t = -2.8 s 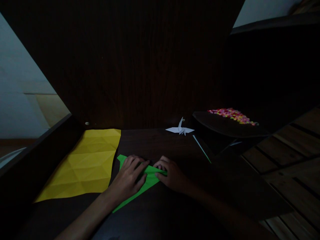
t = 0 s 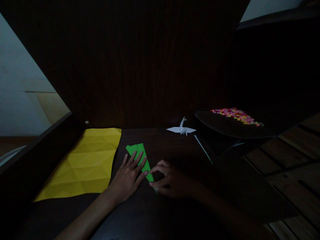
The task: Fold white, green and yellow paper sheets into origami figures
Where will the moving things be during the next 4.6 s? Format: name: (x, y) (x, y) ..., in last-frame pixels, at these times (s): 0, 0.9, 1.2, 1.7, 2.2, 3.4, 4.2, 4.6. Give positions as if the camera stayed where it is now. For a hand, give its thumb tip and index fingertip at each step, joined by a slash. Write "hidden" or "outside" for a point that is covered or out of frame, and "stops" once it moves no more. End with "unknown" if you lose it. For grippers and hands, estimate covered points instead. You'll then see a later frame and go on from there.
green folded paper: (143, 162) (145, 165) (146, 167) (146, 167) (145, 167) (148, 170) (151, 170) (153, 168)
left hand: (146, 174)/(149, 158) (149, 186)/(151, 162) (150, 187)/(152, 163) (147, 179)/(147, 156) (148, 180)/(144, 155) (152, 186)/(149, 159) (153, 186)/(157, 165) (152, 184)/(159, 168)
right hand: (155, 191)/(150, 190) (157, 184)/(148, 175) (155, 180)/(148, 172) (155, 183)/(149, 181) (155, 178)/(149, 171) (154, 178)/(148, 171) (157, 173)/(151, 167) (157, 170)/(153, 164)

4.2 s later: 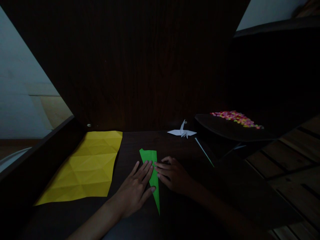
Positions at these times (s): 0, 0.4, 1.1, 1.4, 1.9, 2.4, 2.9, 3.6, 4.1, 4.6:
green folded paper: (153, 173) (154, 172) (153, 167) (153, 167) (152, 168) (152, 164) (153, 165) (153, 167) (155, 169) (155, 164)
left hand: (154, 190)/(158, 168) (154, 187)/(160, 172) (155, 201)/(160, 177) (156, 203)/(161, 180) (155, 206)/(162, 185) (153, 191)/(158, 170) (146, 186)/(158, 168) (145, 189)/(159, 172) (148, 184)/(157, 173) (137, 173)/(145, 171)
right hand: (158, 176)/(153, 170) (158, 173)/(154, 168) (159, 170)/(155, 164) (159, 168)/(155, 162) (160, 166)/(156, 157) (162, 166)/(158, 159) (161, 172)/(155, 165) (159, 181)/(154, 173) (162, 173)/(154, 171) (169, 158)/(169, 149)

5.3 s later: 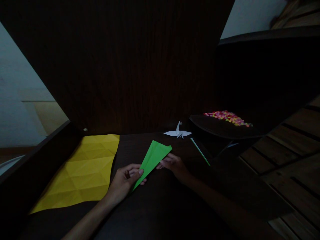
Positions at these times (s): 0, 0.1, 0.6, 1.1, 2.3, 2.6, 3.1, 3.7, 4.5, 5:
green folded paper: (153, 159) (152, 160) (155, 163) (154, 166) (159, 170) (159, 172) (159, 171) (157, 171) (158, 171) (161, 172)
left hand: (145, 171)/(145, 170) (146, 172)/(146, 170) (149, 178)/(146, 169) (151, 186)/(151, 167) (154, 197)/(157, 176) (152, 191)/(153, 172) (157, 189)/(153, 196) (157, 189)/(156, 192) (157, 203)/(156, 177) (158, 205)/(157, 179)
right hand: (161, 162)/(159, 160) (160, 163)/(158, 164) (161, 160)/(162, 168) (161, 165)/(159, 167) (155, 173)/(158, 167) (155, 174)/(156, 168) (154, 174)/(159, 175) (151, 178)/(159, 183) (158, 165)/(160, 171) (162, 158)/(163, 157)

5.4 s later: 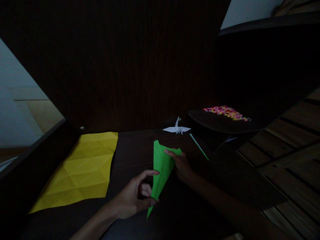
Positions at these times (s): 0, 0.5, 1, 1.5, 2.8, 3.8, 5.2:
green folded paper: (162, 169) (163, 170) (164, 156) (157, 154) (153, 163) (153, 167) (158, 162)
left hand: (157, 205)/(159, 175) (155, 208)/(159, 174) (146, 175)/(142, 160) (134, 159)/(125, 153) (138, 164)/(132, 156) (140, 164)/(140, 169) (133, 163)/(133, 167)
right hand: (165, 150)/(166, 151) (168, 150)/(167, 150) (175, 144)/(174, 146) (172, 147)/(172, 149) (161, 160)/(160, 159) (158, 166)/(159, 156) (163, 159)/(165, 151)

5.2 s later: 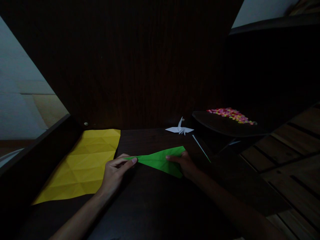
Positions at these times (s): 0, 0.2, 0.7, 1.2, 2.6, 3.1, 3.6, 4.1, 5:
green folded paper: (161, 161) (161, 161) (161, 159) (162, 160) (160, 162) (162, 160) (162, 160) (155, 150) (159, 155)
left hand: (136, 160)/(136, 165) (134, 158)/(135, 168) (122, 151)/(131, 157) (131, 156)/(133, 161) (139, 162)/(133, 152) (135, 160)/(138, 157) (138, 162)/(139, 159) (136, 158)/(134, 157) (138, 160)/(136, 159)
right hand: (166, 158)/(168, 151) (165, 158)/(168, 151) (166, 156)/(168, 150) (166, 157)/(169, 150) (165, 161)/(167, 155) (167, 153)/(172, 137) (167, 155)/(165, 145) (175, 144)/(168, 152) (168, 156)/(165, 153)

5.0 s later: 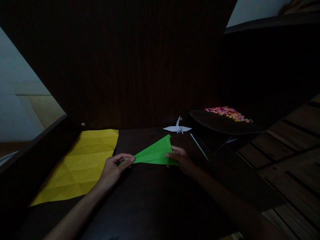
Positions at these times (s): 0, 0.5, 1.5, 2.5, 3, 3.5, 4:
green folded paper: (156, 154) (156, 156) (150, 174) (150, 177) (147, 169) (154, 174) (155, 176)
left hand: (135, 159)/(134, 159) (136, 161)/(135, 159) (141, 177)/(152, 168) (152, 184)/(150, 192) (149, 169)/(151, 179) (155, 176)/(160, 184) (158, 181)/(160, 187)
right hand: (165, 154)/(162, 151) (163, 157)/(161, 152) (161, 162)/(162, 161) (160, 161)/(155, 155) (170, 149)/(161, 156) (151, 174)/(144, 168) (153, 166)/(149, 164)

